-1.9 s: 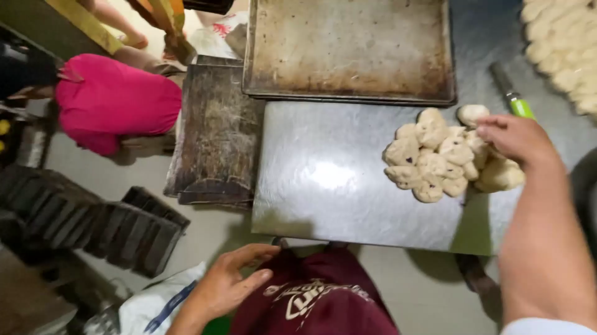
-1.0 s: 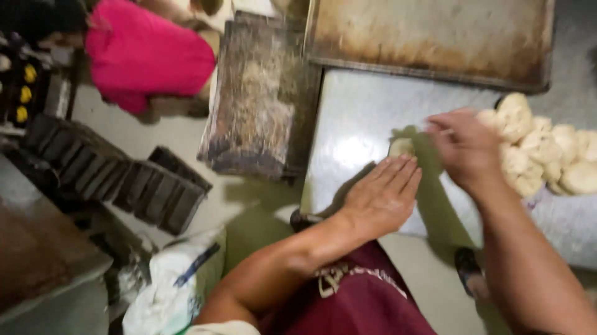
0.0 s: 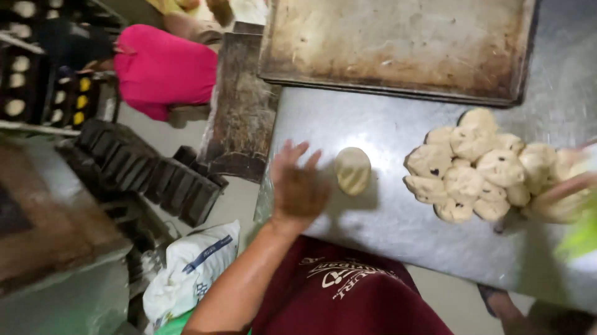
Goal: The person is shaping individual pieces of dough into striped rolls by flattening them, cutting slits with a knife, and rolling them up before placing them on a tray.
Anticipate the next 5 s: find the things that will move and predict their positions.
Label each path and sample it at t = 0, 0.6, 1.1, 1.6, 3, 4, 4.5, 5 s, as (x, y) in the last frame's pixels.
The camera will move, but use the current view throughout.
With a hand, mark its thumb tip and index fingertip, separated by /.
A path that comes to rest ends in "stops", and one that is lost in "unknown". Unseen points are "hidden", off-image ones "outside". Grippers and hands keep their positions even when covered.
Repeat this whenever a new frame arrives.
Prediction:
green-handled knife: (582, 233) (342, 222) (353, 210) (363, 209) (535, 162) stops
piece of filled dough: (353, 170) (346, 175) (346, 175) (343, 177) (354, 203) (357, 158) (372, 123) outside
left hand: (338, 187)/(325, 155) (325, 202)/(331, 180) (337, 208)/(339, 176) (344, 210)/(347, 176) (357, 212)/(347, 193) (347, 165)/(349, 148) (284, 123)/(284, 87) outside
right hand: (529, 208)/(513, 199) (347, 257)/(349, 206) (353, 244)/(358, 194) (356, 243)/(365, 194) (358, 213)/(359, 190) (361, 181)/(375, 154) (376, 130)/(383, 125) outside

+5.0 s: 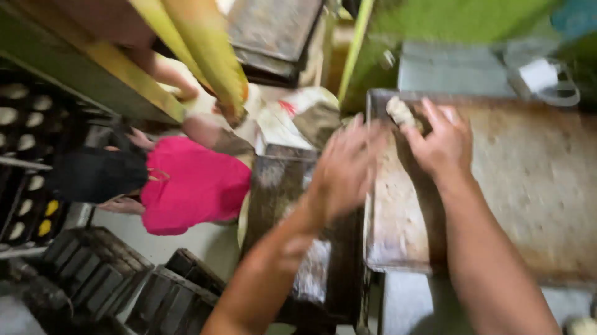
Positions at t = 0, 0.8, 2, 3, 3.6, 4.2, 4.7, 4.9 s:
piece of filled dough: (402, 114) (417, 127) (471, 263) hidden hidden hidden hidden hidden
left hand: (378, 173)/(385, 147) (387, 174)/(384, 141) outside outside outside outside outside outside

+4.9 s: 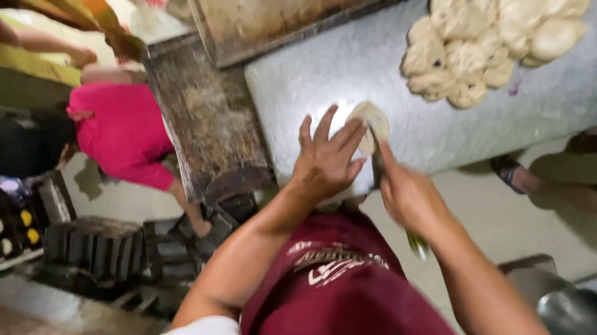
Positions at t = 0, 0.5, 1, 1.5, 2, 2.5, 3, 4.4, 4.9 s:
green-handled knife: (396, 189) (398, 170) (480, 176) outside stops
piece of filled dough: (368, 128) (366, 122) (369, 124) (364, 121) (378, 150) (375, 130) (367, 116) outside outside
left hand: (363, 157)/(363, 127) (373, 156)/(371, 123) (374, 138)/(367, 109) (368, 127)/(356, 107) (386, 175)/(374, 141) (370, 138)/(365, 121) (359, 122)/(356, 100) (232, 101)/(223, 77) (371, 153)/(369, 133)
right hand: (384, 181)/(381, 140) (390, 172)/(387, 131) (456, 146)/(442, 110) (377, 118)/(365, 112) (386, 162)/(377, 145) (380, 136)/(376, 119) (376, 126)/(370, 99) outside (451, 13)/(466, 22)

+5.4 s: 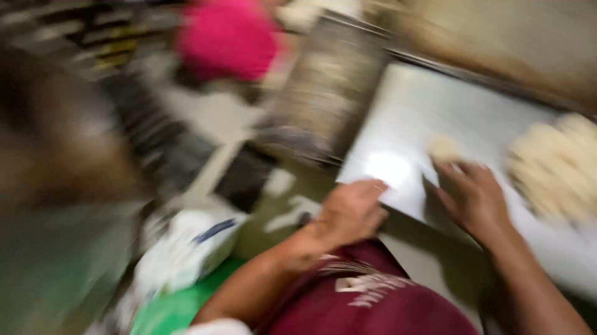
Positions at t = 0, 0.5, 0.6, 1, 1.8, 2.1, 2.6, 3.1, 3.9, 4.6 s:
green-handled knife: outside outside outside outside (493, 211) (439, 217) (433, 203) (431, 229) (523, 220) outside
piece of filled dough: (443, 150) (432, 154) (451, 154) (459, 152) (456, 165) (456, 165) (450, 156) (452, 161) (453, 162) (442, 176)
left hand: (389, 213)/(394, 191) (444, 199)/(445, 181) (445, 210)/(451, 179) (464, 206)/(461, 157) (381, 162)/(394, 138) (408, 174)/(423, 156) (419, 183)/(434, 160) (425, 183)/(440, 161) (442, 162)/(453, 145) (440, 194)/(446, 157)
right hand: (453, 185)/(453, 169) (419, 126)/(424, 118) (427, 121)/(423, 104) outside (463, 228)/(493, 210) (426, 219)/(451, 181) (422, 210)/(441, 175) (425, 226)/(443, 190) (583, 218)/outside (451, 164)/(450, 163)

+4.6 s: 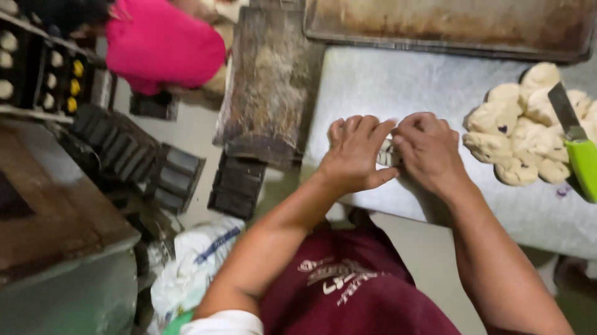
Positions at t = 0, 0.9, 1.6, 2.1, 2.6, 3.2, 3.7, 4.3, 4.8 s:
green-handled knife: (576, 140) (576, 140) (576, 140) (576, 140) (576, 140) (576, 140) (576, 140) (565, 134) outside
piece of filled dough: (388, 152) (390, 159) (375, 146) outside outside outside hidden hidden hidden
piece of filled dough: hidden hidden hidden hidden hidden outside (390, 146) (396, 144) (404, 148)
left hand: (392, 172)/(388, 130) (380, 165)/(385, 145) (368, 141)/(373, 132) (300, 26)/(307, 11) (355, 71)/(366, 48) (468, 163)/(465, 139) (402, 191)/(406, 169) (416, 202)/(418, 144) (372, 169)/(366, 137)
right hand: (396, 136)/(398, 133) (395, 173)/(397, 148) (381, 156)/(386, 139) outside outside outside (402, 146)/(397, 124) (515, 150)/(516, 126) (596, 173)/outside

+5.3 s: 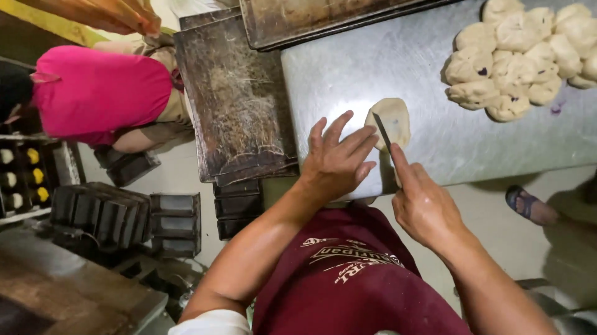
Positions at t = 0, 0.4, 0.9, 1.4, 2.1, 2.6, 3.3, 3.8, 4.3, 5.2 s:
green-handled knife: (401, 175) (401, 188) (409, 168) (430, 192) (582, 51) stops
piece of filled dough: (388, 125) (386, 129) (389, 127) (391, 128) (394, 124) (397, 159) (389, 128) (376, 132) outside outside
left hand: (375, 161)/(373, 140) (378, 161)/(376, 134) (388, 162)/(385, 128) (393, 157)/(390, 121) (385, 132)/(381, 106) (396, 176)/(392, 137) (389, 133)/(378, 127) (374, 152)/(362, 89) (269, 73)/(261, 48) (456, 82)/(458, 56)
right hand: (403, 199)/(393, 149) (408, 213)/(396, 163) (408, 200)/(404, 149) (431, 219)/(426, 168) (403, 124)/(388, 110) (400, 144)/(400, 135) (392, 138)/(395, 127) (392, 152)/(382, 126) outside outside

